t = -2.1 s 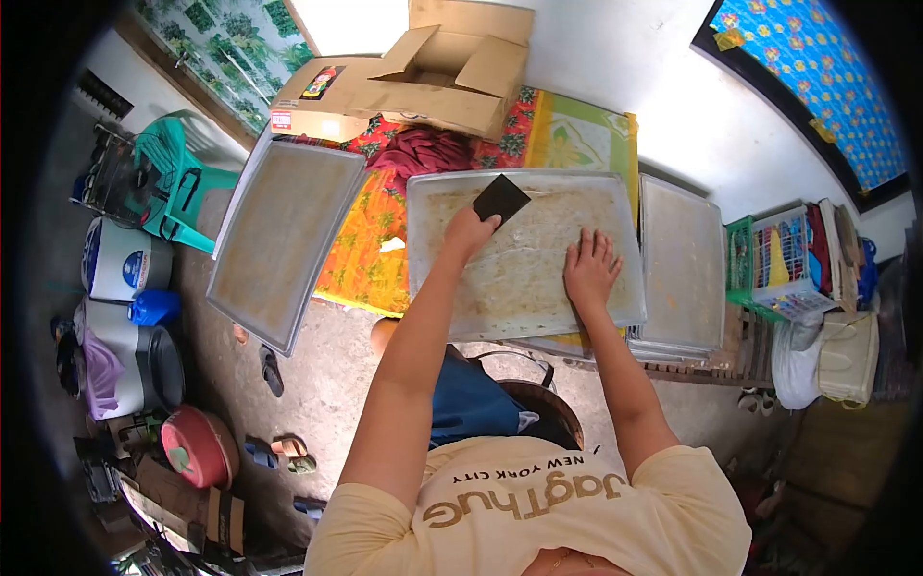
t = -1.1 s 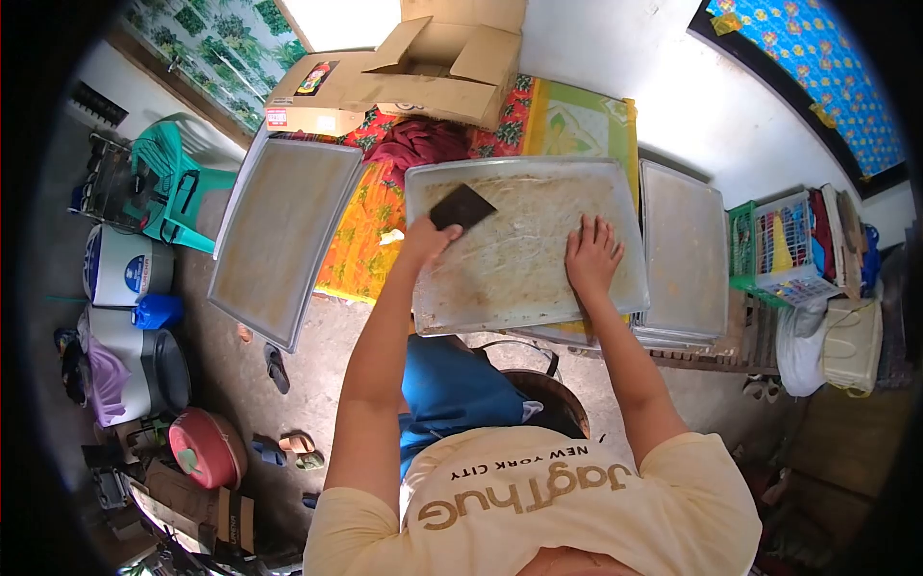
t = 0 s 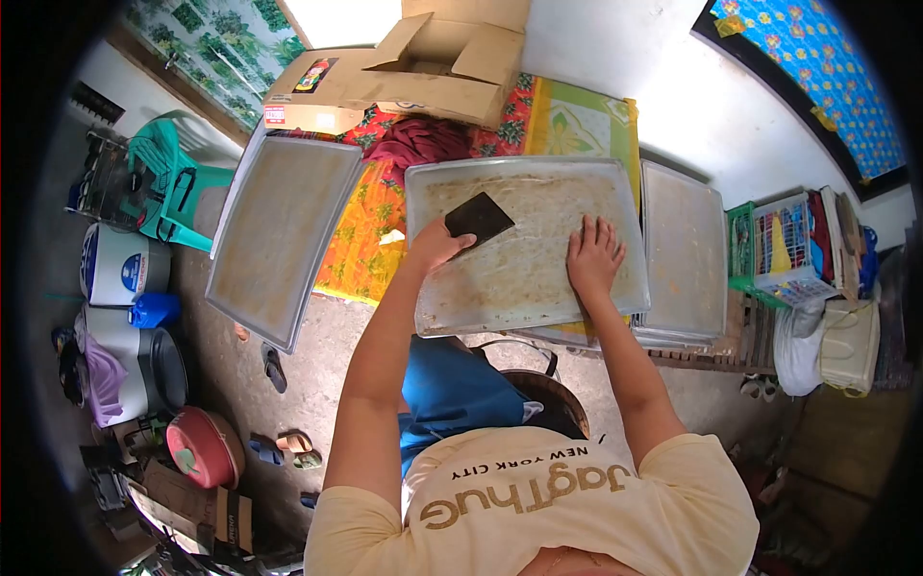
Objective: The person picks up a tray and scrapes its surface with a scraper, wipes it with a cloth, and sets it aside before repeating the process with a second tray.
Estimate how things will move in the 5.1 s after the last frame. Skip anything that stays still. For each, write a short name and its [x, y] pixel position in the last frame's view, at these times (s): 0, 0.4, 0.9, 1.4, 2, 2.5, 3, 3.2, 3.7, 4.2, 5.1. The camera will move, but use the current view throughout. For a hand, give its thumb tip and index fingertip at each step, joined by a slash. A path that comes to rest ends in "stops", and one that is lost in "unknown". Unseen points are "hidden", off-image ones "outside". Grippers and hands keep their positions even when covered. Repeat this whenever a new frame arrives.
black flat scraper: [479, 220] [480, 189] [516, 180] [521, 209] [491, 266] [484, 283] [402, 220] [399, 230] [399, 250] [410, 254] [400, 258]
left hand: [472, 238]/[466, 230] [479, 206]/[458, 204] [511, 196]/[500, 188] [512, 230]/[505, 215] [476, 282]/[465, 273] [466, 298]/[464, 286] [416, 237]/[408, 230] [408, 246]/[394, 248] [406, 269]/[392, 272] [407, 268]/[397, 270] [404, 278]/[391, 275]

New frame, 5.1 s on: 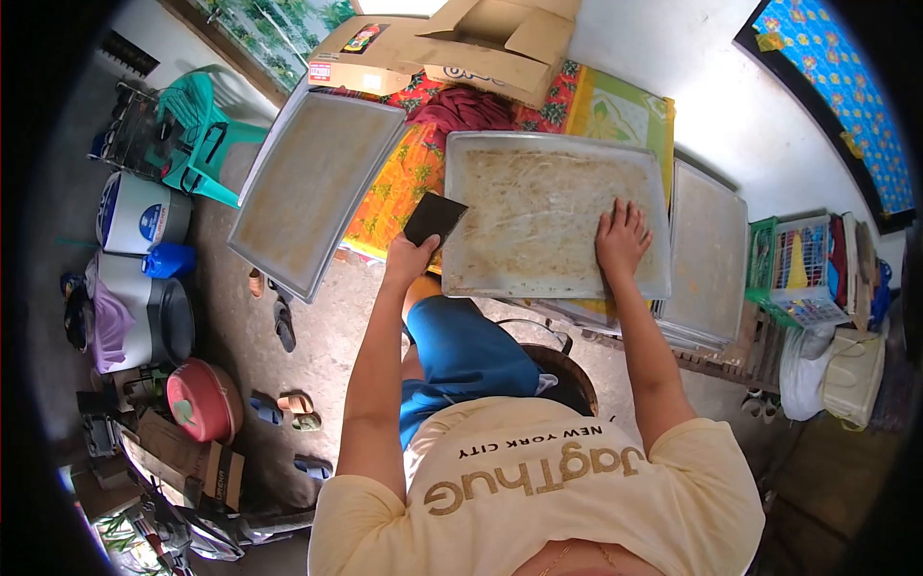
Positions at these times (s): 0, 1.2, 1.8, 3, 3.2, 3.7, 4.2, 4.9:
black flat scraper: [434, 219] [433, 178] [462, 159] [638, 193] [622, 187] [608, 188] [538, 161] [508, 155]
left hand: [436, 238]/[422, 235] [441, 193]/[426, 195] [469, 177]/[444, 179] [524, 255]/[515, 214] [490, 251]/[471, 215] [455, 258]/[436, 232] stops
right hand: [606, 216]/[621, 200] [606, 216]/[621, 199] [607, 217]/[621, 200] [639, 174]/[646, 162] [612, 170]/[623, 157] [597, 172]/[604, 160] [512, 158]/[522, 138] [485, 152]/[487, 132]

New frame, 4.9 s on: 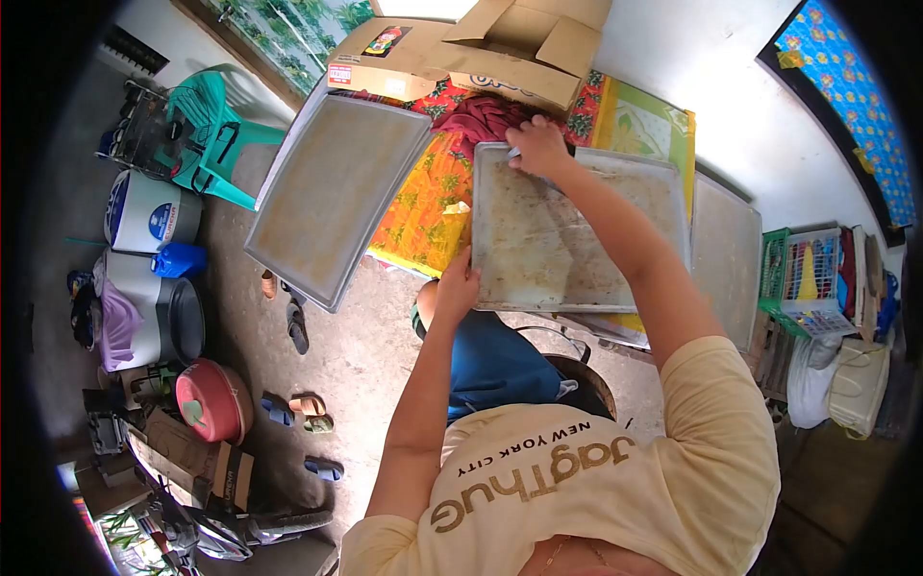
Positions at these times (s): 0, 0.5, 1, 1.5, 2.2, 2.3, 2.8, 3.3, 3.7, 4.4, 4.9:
black flat scraper: [537, 167] [529, 167] [545, 191] [547, 264] [538, 262] [537, 265] [541, 272] [684, 257] [625, 254] [584, 261] [584, 261]
left hand: [477, 271]/[466, 246] [477, 271]/[466, 246] [473, 270]/[470, 247] [473, 269]/[470, 245] [472, 267]/[469, 242] [471, 267]/[469, 242] [470, 267]/[470, 244] [465, 253]/[467, 229] [465, 254]/[469, 232] [484, 263]/[480, 252] [410, 288]/[397, 263]
right hand: [514, 164]/[517, 143] [506, 170]/[507, 150] [519, 192]/[521, 169] [525, 272]/[524, 252] [514, 280]/[505, 262] [512, 282]/[505, 265] [514, 289]/[508, 268] [671, 230]/[688, 227] [606, 235]/[626, 223] [492, 247]/[505, 231] [449, 273]/[464, 247]

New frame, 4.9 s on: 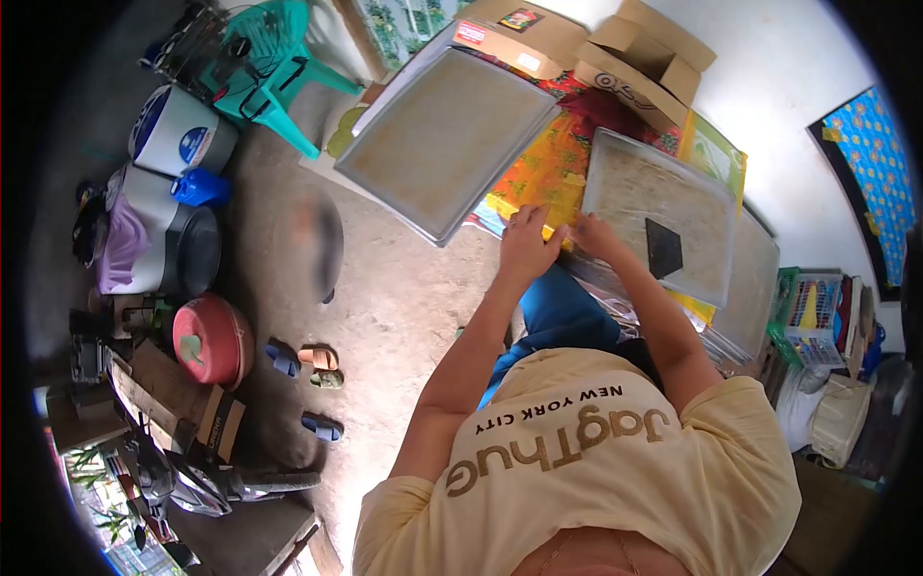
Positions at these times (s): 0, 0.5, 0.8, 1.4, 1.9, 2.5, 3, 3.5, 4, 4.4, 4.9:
black wire electric fan: [211, 55] [211, 55] [211, 55] [211, 55] [211, 55] [211, 55] [211, 55] [232, 52] stops
left hand: [557, 232]/[546, 207] [446, 225]/[445, 218] [427, 227]/[425, 221] [396, 226]/[389, 227] [292, 136]/[322, 137] [284, 113]/[277, 92] [265, 69]/[262, 65] [264, 89]/[263, 89] [283, 97]/[282, 98] [277, 98]/[274, 98] [276, 100]/[273, 97]
right hand: [564, 232]/[575, 215] [566, 235]/[580, 212] [566, 234]/[581, 214] [580, 222]/[584, 216] [311, 145]/[311, 114] [273, 60]/[280, 68] [252, 65]/[258, 61] [260, 77]/[261, 71] stops

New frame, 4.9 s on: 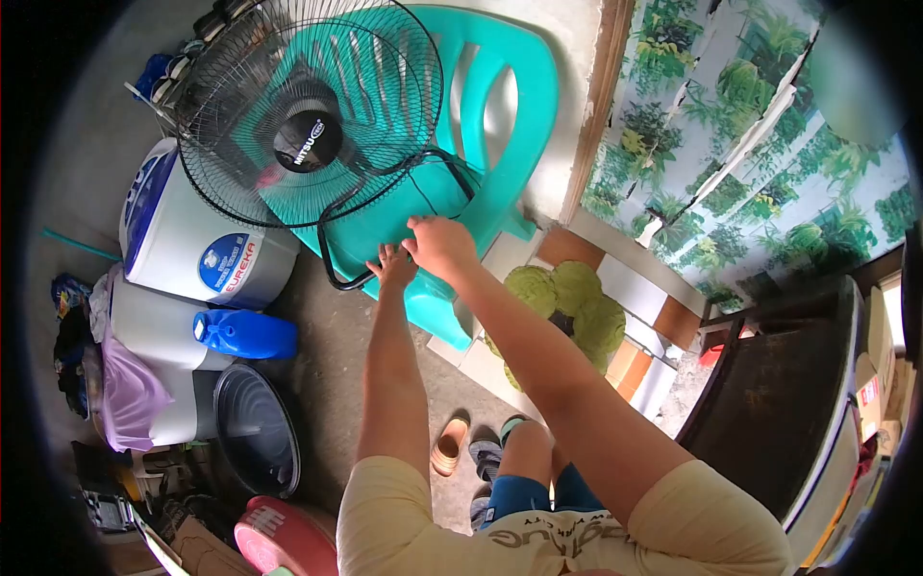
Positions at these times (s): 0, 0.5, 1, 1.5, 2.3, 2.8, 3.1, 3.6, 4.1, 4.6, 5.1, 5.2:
black wire electric fan: [310, 127] [269, 120] stops
left hand: [415, 258]/[403, 243] [411, 275]/[395, 262] [594, 446]/[581, 419] unknown
right hand: [408, 243]/[416, 227] [459, 318]/[473, 284] [636, 545]/[641, 505] unknown

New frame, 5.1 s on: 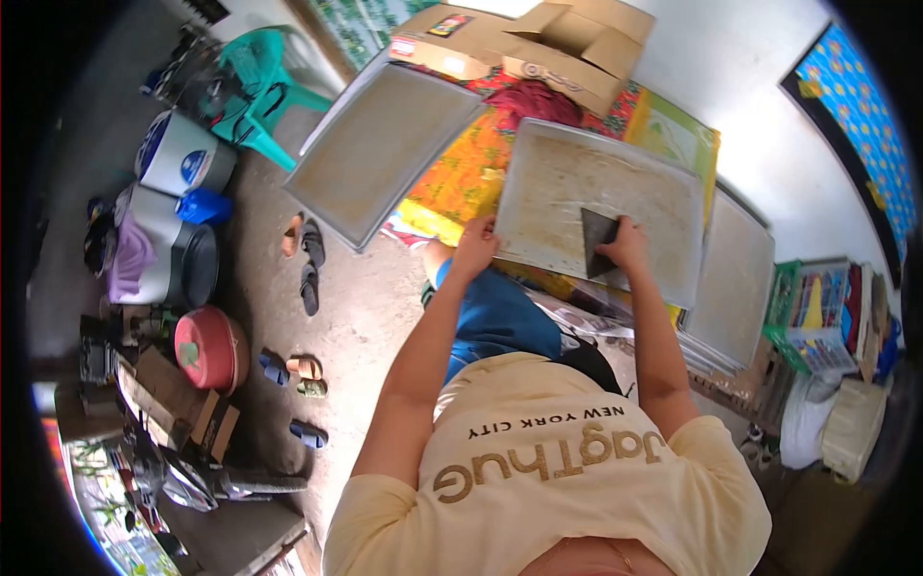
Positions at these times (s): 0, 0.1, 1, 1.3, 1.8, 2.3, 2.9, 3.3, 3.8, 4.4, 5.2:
black flat scraper: [600, 240] [600, 240] [598, 236] [595, 236] [599, 233] [615, 237] [536, 229] [528, 237] [611, 201] [573, 221] [580, 246]
left hand: [497, 238]/[493, 217] [494, 239]/[492, 218] [495, 238]/[493, 218] [496, 238]/[493, 218] [496, 247]/[494, 228] [495, 252]/[495, 232] stops
right hand: [598, 250]/[620, 219] [598, 250]/[620, 218] [594, 246]/[616, 210] [592, 246]/[614, 211] [609, 234]/[626, 214] [606, 247]/[634, 208] [540, 253]/[523, 210] [536, 259]/[516, 222] [597, 201]/[609, 172] [572, 237]/[563, 208] [581, 255]/[576, 225]

